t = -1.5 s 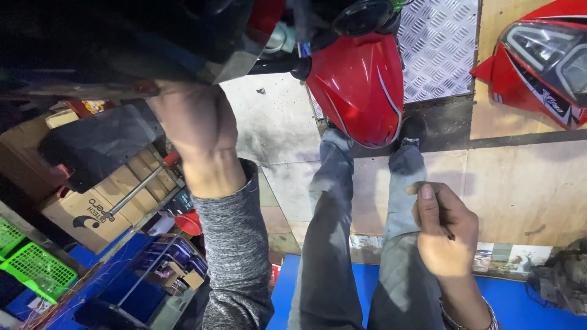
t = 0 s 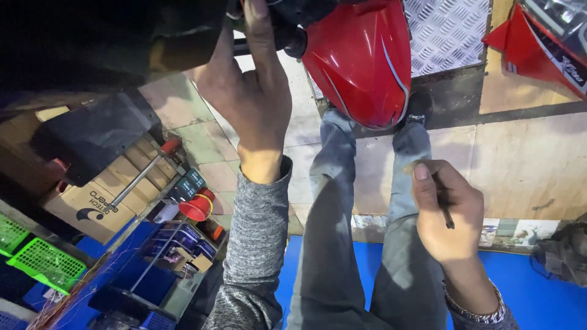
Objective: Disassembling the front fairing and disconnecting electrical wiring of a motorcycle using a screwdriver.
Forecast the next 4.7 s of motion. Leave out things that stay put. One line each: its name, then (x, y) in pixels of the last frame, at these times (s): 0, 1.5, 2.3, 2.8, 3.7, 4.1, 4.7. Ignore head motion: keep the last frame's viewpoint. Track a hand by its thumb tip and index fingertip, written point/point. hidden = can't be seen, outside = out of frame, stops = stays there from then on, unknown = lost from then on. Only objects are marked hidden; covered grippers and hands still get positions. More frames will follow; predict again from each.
thin screwdriver: (447, 215) (425, 203) hidden hidden outside outside (261, 39)
bundle of multicolored wires with connectors: hidden hidden hidden hidden (180, 100) (180, 100) (192, 41)
left hand: (256, 14)/outside (265, 16)/(248, 2) (255, 14)/(260, 14) (254, 21)/(252, 31) (214, 84)/(212, 84) (131, 96)/(138, 77) (126, 76)/(140, 52)
right hand: (421, 169)/(410, 174) (400, 165)/(393, 174) outside unknown

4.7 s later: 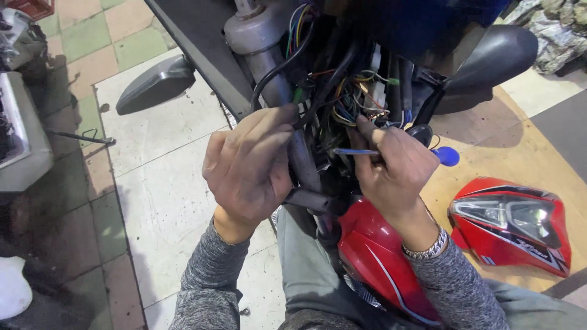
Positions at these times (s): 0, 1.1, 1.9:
thin screwdriver: (360, 152) (383, 139) hidden
right hand: (355, 131)/(361, 126) (361, 130)/(365, 129) (373, 56)/(390, 76)

